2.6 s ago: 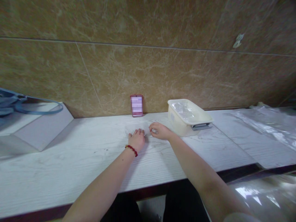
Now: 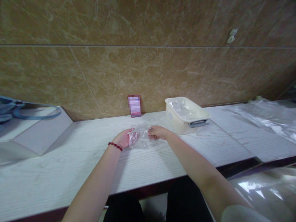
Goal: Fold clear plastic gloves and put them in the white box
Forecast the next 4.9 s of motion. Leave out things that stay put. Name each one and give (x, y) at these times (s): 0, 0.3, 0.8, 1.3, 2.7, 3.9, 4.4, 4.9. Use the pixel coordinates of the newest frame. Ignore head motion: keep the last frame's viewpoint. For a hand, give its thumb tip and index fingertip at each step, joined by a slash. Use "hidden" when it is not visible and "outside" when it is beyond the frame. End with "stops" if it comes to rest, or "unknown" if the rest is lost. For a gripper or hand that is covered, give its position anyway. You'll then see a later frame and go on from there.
left hand: (134, 130)/(137, 131) (135, 130)/(136, 130) (134, 128)/(131, 125) (134, 127)/(134, 124) (129, 127)/(129, 122) (134, 112)/(133, 104) (128, 113)/(126, 107) (128, 131)/(129, 127)
right hand: (147, 135)/(149, 133) (148, 134)/(148, 132) (147, 147)/(147, 136) (147, 145)/(148, 137) (150, 125)/(150, 126) stops

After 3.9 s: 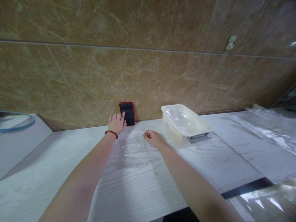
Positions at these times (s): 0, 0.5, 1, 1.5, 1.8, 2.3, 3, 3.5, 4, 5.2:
left hand: (126, 121)/(125, 112) (119, 123)/(117, 116) (117, 145)/(119, 140) (126, 152)/(127, 142) (126, 160)/(125, 142) (119, 148)/(119, 140) (123, 142)/(121, 141) (124, 141)/(124, 139) (129, 150)/(129, 148) (131, 150)/(129, 147)
right hand: (145, 136)/(144, 136) (145, 136)/(144, 136) (144, 137)/(143, 138) (135, 161)/(132, 143) (137, 163)/(132, 146) (137, 167)/(132, 158) (133, 156)/(131, 146) (134, 155)/(131, 147) (134, 155)/(131, 148) (136, 153)/(133, 143)

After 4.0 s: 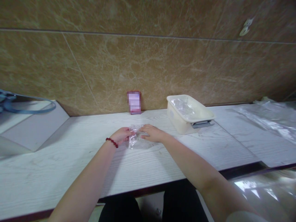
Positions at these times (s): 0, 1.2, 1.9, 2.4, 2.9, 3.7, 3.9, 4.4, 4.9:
clear plastic glove: (140, 137) (140, 135) (140, 131) (138, 130) (139, 131) (140, 132) stops
left hand: (137, 133)/(136, 132) (138, 133)/(137, 131) (135, 130)/(135, 128) (134, 129)/(134, 125) (133, 129)/(133, 125) (133, 130)/(133, 126) (132, 130)/(133, 126) (132, 130)/(133, 129) (130, 132)/(132, 130)
right hand: (141, 138)/(138, 132) (143, 136)/(140, 128) (144, 128)/(152, 115) (144, 127)/(148, 117) (145, 128)/(145, 124) (144, 130)/(145, 130) (144, 131)/(143, 130) (145, 131)/(143, 129) (146, 132)/(144, 131)

